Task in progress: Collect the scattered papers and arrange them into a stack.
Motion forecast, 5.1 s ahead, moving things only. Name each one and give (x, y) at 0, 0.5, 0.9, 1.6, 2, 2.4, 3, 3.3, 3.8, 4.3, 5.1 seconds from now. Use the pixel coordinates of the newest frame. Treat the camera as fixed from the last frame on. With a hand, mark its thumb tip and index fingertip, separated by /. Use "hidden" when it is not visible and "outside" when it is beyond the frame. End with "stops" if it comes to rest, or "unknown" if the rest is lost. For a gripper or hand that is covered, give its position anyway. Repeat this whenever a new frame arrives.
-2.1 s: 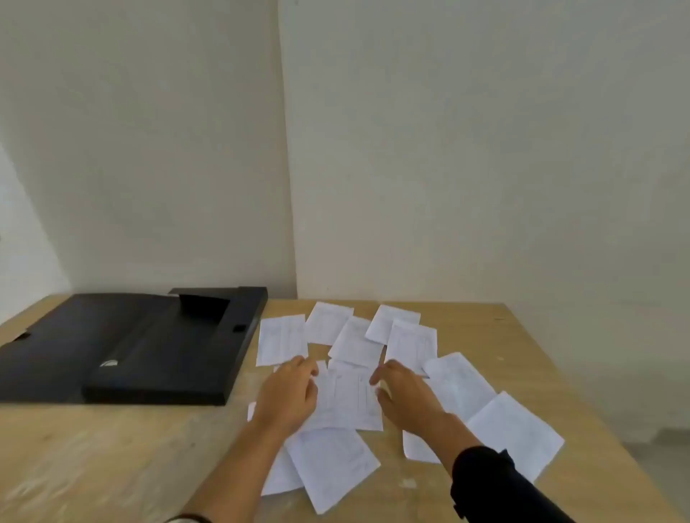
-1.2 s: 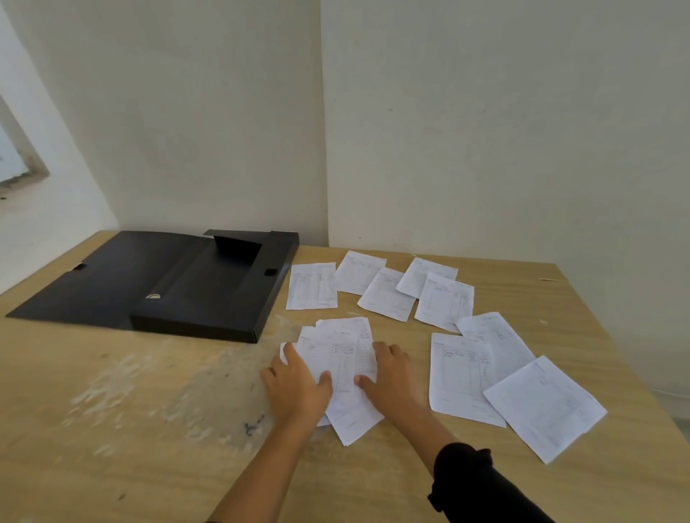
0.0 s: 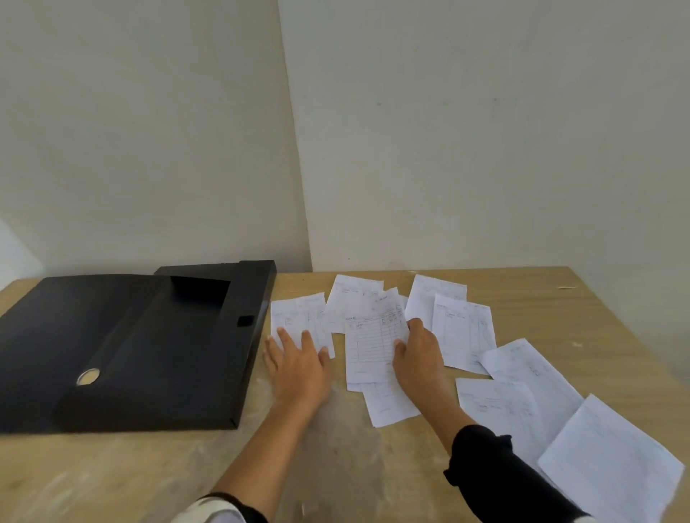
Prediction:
stack of white papers: (376, 354) (376, 352) (385, 350) (367, 352) (357, 359) (357, 349) (367, 350) (368, 352) (387, 373) (389, 416) (404, 420)
white paper slip: (301, 322) (327, 331) (309, 307) (364, 331) hidden hidden hidden hidden hidden hidden hidden
white paper slip: (351, 299) (351, 299) (351, 299) (353, 288) (334, 290) (337, 288) (350, 292) (345, 292) hidden hidden hidden
pair of white paper slips: (453, 321) (453, 321) (453, 321) (453, 321) (447, 313) (447, 308) (411, 358) (381, 348) hidden hidden hidden
three white paper slips: (558, 426) (558, 426) (558, 426) (558, 426) (558, 426) (558, 426) (558, 426) (558, 426) (543, 439) (505, 406) (477, 398)
left hand: (324, 344)/(303, 327) (319, 332)/(302, 304) (282, 292)/(284, 287) (363, 333)/(332, 306) (334, 335)/(327, 317) (335, 331)/(325, 307) (350, 339)/(342, 315) (350, 336)/(341, 322) (360, 367)/(359, 337) (359, 413)/(354, 379) (386, 416)/(360, 385)
right hand: (400, 338)/(403, 333) (398, 342)/(400, 330) (408, 338)/(414, 319) (393, 340)/(391, 317) (415, 331)/(428, 314) (436, 317)/(434, 322) (415, 370)/(399, 346) (400, 362)/(385, 333) (488, 420)/(499, 384) (473, 380)/(484, 349) (487, 389)/(514, 356)

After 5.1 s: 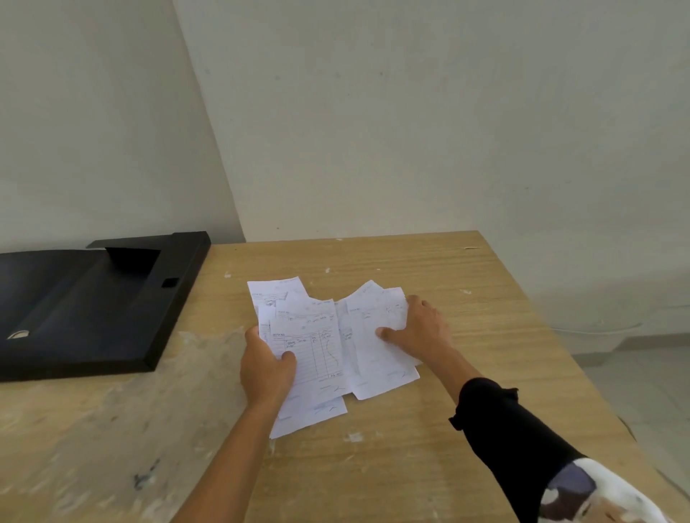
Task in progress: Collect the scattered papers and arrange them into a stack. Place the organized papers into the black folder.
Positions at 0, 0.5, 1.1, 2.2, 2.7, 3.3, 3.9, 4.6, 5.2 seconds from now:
stack of white papers: (303, 356) (293, 339) (327, 268) (338, 305) (331, 309) (338, 306) (337, 296) (169, 286) (106, 292)
three white paper slips: (376, 340) (367, 290) hidden hidden hidden hidden hidden hidden hidden
left hand: (286, 352)/(265, 329) (270, 339)/(266, 321) (293, 277)/(300, 281) (316, 304)/(317, 292) (318, 308)/(317, 292) (315, 304)/(322, 300) (307, 304)/(316, 309) (145, 296)/(153, 292) (82, 298)/(90, 291)
right hand: (379, 328)/(408, 302) (373, 290)/(379, 279) (349, 275)/(358, 252) (366, 310)/(375, 258) (362, 301)/(344, 269) (360, 311)/(351, 290) (354, 315)/(351, 298) (205, 294)/(205, 285) (149, 296)/(159, 281)

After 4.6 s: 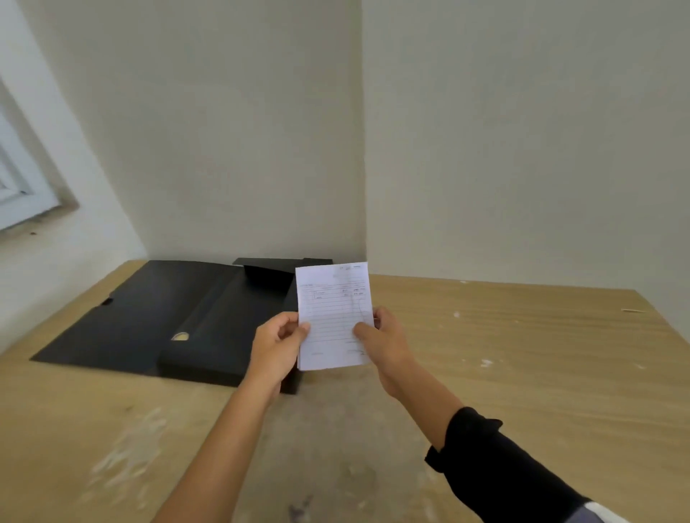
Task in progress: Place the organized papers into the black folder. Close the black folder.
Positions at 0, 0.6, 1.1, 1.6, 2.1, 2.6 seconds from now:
stack of white papers: (334, 316) (255, 308) (274, 311) (265, 314) stops
black box folder: (205, 320) (205, 320) (205, 320) (205, 320) (216, 314) (252, 309)
left hand: (308, 322)/(312, 318) (232, 311)/(238, 305) (275, 312)/(271, 309) (183, 338)/(185, 328) (146, 352)/(116, 353) (143, 354)/(155, 327)
right hand: (359, 328)/(357, 318) (293, 318)/(301, 305) (293, 317)/(301, 304) (263, 337)/(276, 322) (272, 351)/(278, 331) (280, 333)/(279, 323)

